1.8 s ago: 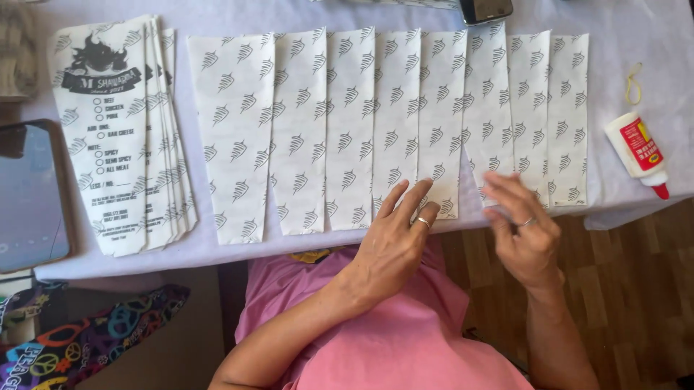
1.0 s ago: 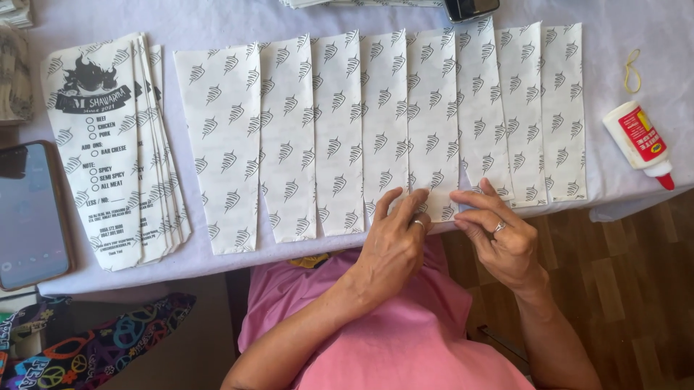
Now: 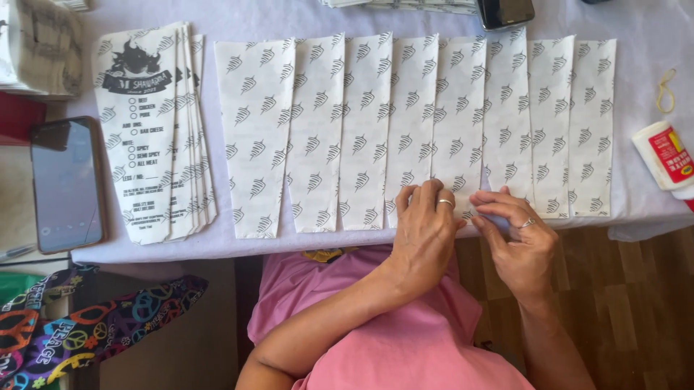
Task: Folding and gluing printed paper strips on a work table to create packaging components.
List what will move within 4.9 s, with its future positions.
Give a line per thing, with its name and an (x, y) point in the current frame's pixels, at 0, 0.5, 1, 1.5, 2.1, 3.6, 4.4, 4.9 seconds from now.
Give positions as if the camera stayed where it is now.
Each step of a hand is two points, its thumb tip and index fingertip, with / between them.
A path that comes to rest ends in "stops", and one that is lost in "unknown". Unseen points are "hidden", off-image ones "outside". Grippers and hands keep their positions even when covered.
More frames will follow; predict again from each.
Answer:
left hand: (458, 222)/(450, 211) (436, 225)/(448, 220) (396, 234)/(401, 220) (405, 236)/(401, 234) (403, 228)/(399, 228) (353, 237)/(353, 224) (357, 228)/(350, 232) (350, 226)/(350, 216)
right hand: (469, 214)/(474, 210) (464, 211)/(470, 204) (454, 213)/(448, 198) (426, 233)/(425, 228) (423, 223)/(434, 223) (377, 235)/(375, 222) (377, 224)/(384, 227) (375, 225)/(375, 211)

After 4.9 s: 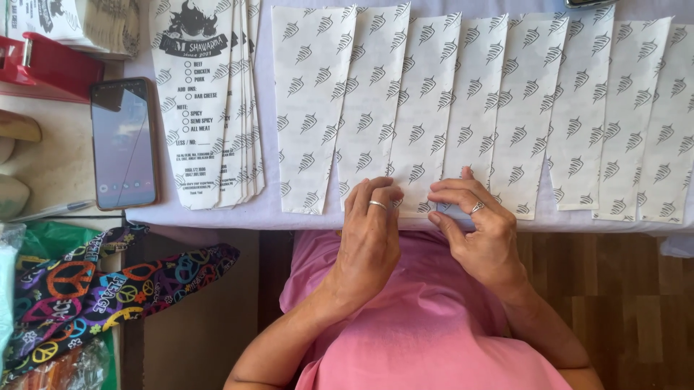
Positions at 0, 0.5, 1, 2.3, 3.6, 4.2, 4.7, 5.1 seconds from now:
left hand: (397, 209)/(400, 199) (392, 210)/(403, 202) (357, 221)/(357, 204) (353, 210)/(343, 214) (338, 214)/(339, 203) (285, 222)/(286, 209) (280, 217)/(284, 215) (291, 212)/(283, 214)
right hand: (425, 209)/(428, 195) (418, 209)/(426, 196) (376, 219)/(371, 203) (371, 209)/(380, 213) (376, 207)/(372, 198) (312, 222)/(312, 209) (314, 217)/(317, 217) (315, 210)/(323, 214)

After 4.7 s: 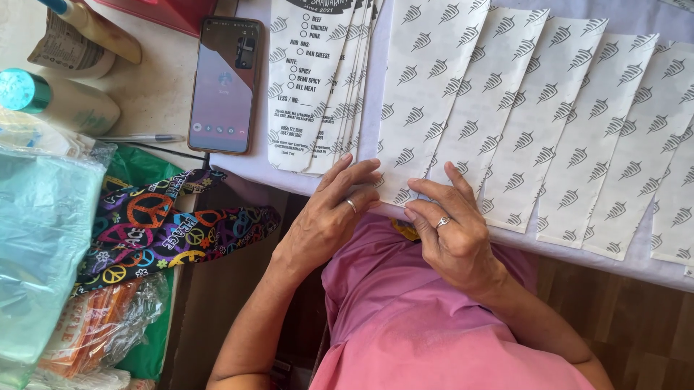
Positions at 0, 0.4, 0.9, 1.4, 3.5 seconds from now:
white patterned paper sleeve: (421, 97) (421, 97) (423, 96) (422, 96) (394, 85)
right hand: (406, 206)/(408, 206) (405, 198)/(413, 204) (404, 197)/(406, 189) (406, 199)/(406, 190) (443, 209)/(447, 212)

